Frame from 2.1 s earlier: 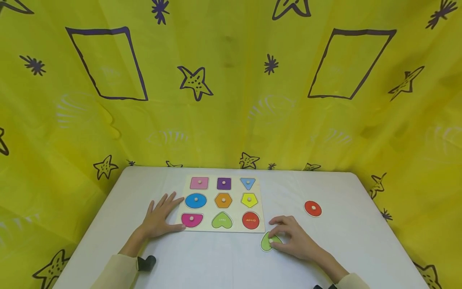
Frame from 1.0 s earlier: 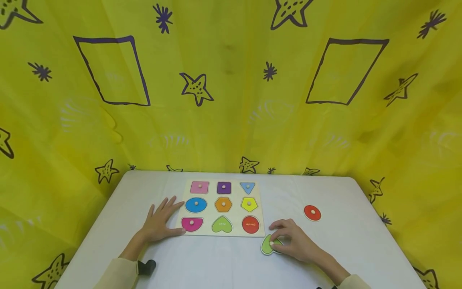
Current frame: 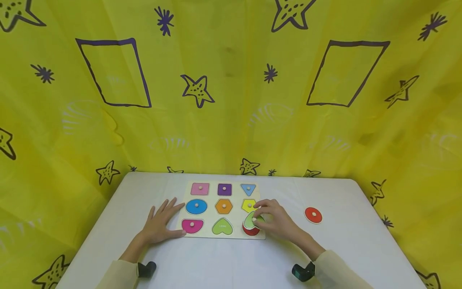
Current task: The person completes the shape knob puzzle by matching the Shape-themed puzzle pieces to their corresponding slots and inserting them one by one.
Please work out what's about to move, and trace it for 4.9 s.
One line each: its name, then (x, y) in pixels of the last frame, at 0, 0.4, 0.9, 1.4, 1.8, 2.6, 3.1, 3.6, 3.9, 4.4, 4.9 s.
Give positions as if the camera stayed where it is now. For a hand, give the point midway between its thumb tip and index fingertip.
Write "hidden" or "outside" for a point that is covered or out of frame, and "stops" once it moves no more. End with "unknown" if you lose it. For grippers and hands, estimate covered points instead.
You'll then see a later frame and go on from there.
green heart puzzle piece: (253, 221) (241, 218) (228, 220) (223, 224) stops
right hand: (256, 222) (244, 220) (232, 222) (226, 226) (225, 227) (225, 228) (225, 228) (231, 217) (244, 212) (270, 204) (295, 202)

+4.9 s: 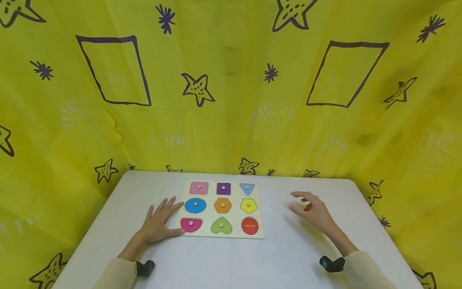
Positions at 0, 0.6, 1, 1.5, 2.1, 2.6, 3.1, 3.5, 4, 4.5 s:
red circle puzzle piece: (310, 211) (310, 211) (310, 211) (310, 211) (312, 214) (313, 214) (309, 210) (301, 204) (286, 201) (268, 208)
right hand: (294, 201) (313, 207) (315, 211) (315, 215) (316, 215) (316, 215) (313, 211) (305, 204) (289, 202) (271, 209)

